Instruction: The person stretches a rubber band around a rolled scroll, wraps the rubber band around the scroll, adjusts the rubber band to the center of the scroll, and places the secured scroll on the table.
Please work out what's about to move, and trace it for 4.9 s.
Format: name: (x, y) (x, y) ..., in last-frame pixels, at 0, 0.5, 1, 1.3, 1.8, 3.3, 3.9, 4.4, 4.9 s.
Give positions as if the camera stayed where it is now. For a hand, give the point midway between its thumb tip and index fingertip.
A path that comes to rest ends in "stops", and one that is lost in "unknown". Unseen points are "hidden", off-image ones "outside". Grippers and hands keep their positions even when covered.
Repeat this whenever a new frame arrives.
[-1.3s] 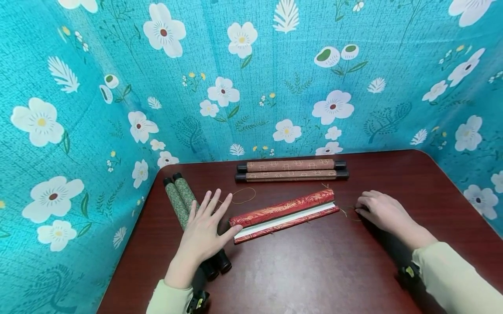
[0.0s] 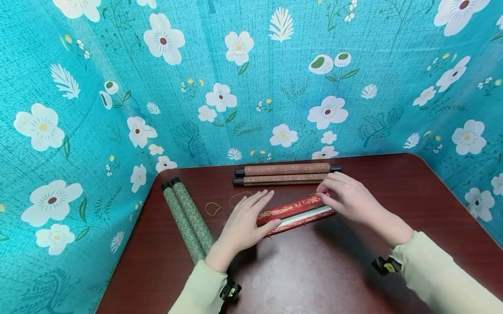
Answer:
thin tan rubber band: (314, 198) (297, 195) (290, 195) (290, 195) (288, 190) (295, 193) (294, 198) (296, 204) (308, 211)
left hand: (281, 206) (291, 200) (293, 202) (290, 200) (289, 197) (293, 198) (288, 180) (294, 182) (286, 182)
right hand: (324, 196) (309, 194) (302, 193) (301, 194) (299, 193) (314, 189) (301, 197) (294, 206) (301, 204)

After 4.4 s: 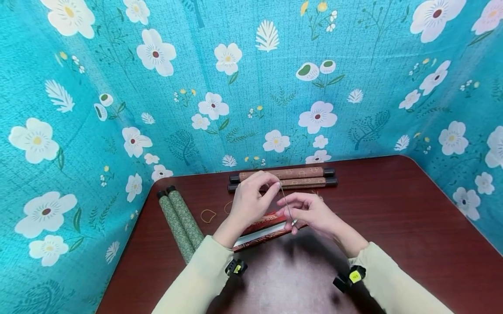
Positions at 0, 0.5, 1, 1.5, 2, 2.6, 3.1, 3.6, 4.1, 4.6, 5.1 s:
red and gold patterned scroll: (275, 222) (275, 222) (274, 219) (273, 218) (273, 218) (275, 219) (275, 219) (274, 219) (273, 209) (272, 196) (271, 193)
thin tan rubber band: (287, 207) (299, 214) (310, 203) (319, 206) (323, 204) (325, 207) (326, 207) (334, 205) (339, 199) (338, 189) (336, 187)
left hand: (284, 185) (277, 186) (275, 211) (277, 219) (278, 223) (278, 222) (277, 221) (275, 222) (274, 209) (271, 199) (271, 196)
right hand: (285, 209) (292, 207) (305, 199) (313, 203) (318, 202) (320, 204) (322, 204) (331, 205) (337, 201) (335, 188) (332, 186)

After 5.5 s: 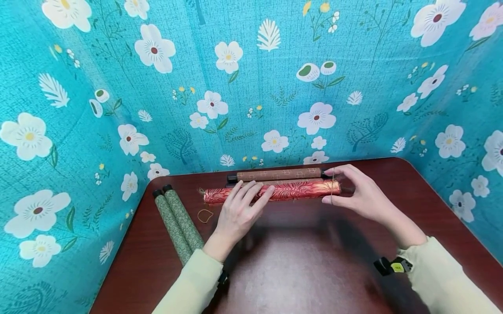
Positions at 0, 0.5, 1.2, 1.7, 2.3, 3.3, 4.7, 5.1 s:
red and gold patterned scroll: (272, 192) (273, 191) (268, 187) (270, 185) (272, 179) (269, 182) (264, 179) (263, 180)
thin tan rubber band: (332, 188) (329, 187) (323, 187) (315, 180) (314, 171) (307, 178) (306, 193) (301, 190)
left hand: (273, 194) (273, 192) (270, 189) (273, 187) (274, 181) (271, 184) (265, 178) (267, 180)
right hand: (329, 188) (328, 189) (340, 191) (319, 191) (318, 180) (320, 201) (304, 196) (312, 190)

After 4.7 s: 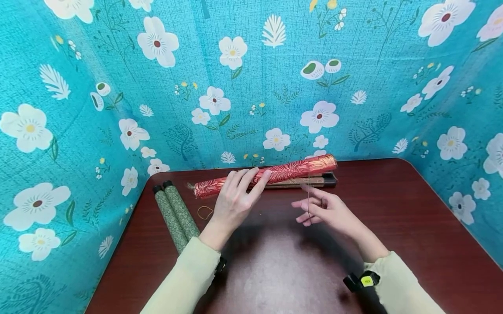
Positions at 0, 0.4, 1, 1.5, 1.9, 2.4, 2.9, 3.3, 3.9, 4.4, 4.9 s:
red and gold patterned scroll: (266, 177) (265, 178) (264, 184) (265, 190) (266, 192) (266, 195) (266, 195) (267, 196) (268, 196) (269, 196) (266, 192)
thin tan rubber band: (308, 192) (303, 189) (304, 188) (312, 191) (316, 186) stops
left hand: (267, 176) (269, 178) (270, 181) (273, 188) (274, 193) (272, 196) (270, 198) (270, 200) (270, 199) (271, 200) (270, 195)
right hand: (306, 195) (314, 189) (313, 194) (318, 191) (319, 186) (317, 182) (316, 184) (318, 187) (318, 188) (317, 192) (320, 186)

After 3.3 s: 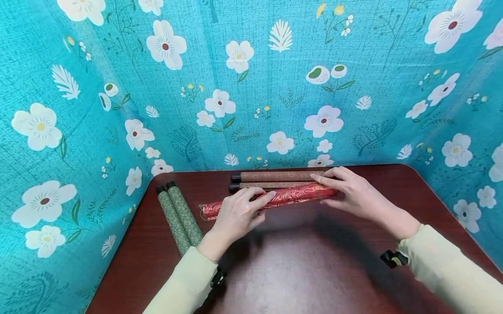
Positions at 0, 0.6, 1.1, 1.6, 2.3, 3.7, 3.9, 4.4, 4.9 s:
red and gold patterned scroll: (271, 199) (272, 199) (272, 199) (270, 194) (274, 192) (283, 188) (281, 188) (284, 189) (287, 189)
left hand: (274, 203) (274, 202) (275, 203) (273, 198) (277, 194) (287, 190) (283, 190) (289, 191) (288, 190)

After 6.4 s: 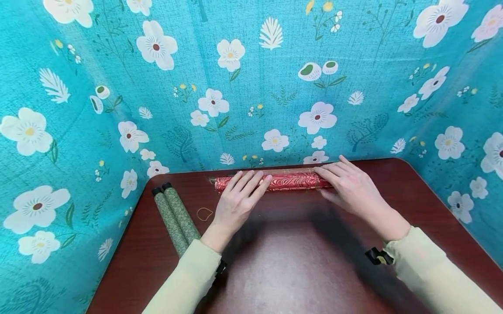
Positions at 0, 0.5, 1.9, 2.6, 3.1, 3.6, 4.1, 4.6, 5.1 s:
right hand: (321, 180) (318, 178) (317, 184) (321, 182) (313, 179) (316, 178) (307, 181) (313, 183) (306, 182)

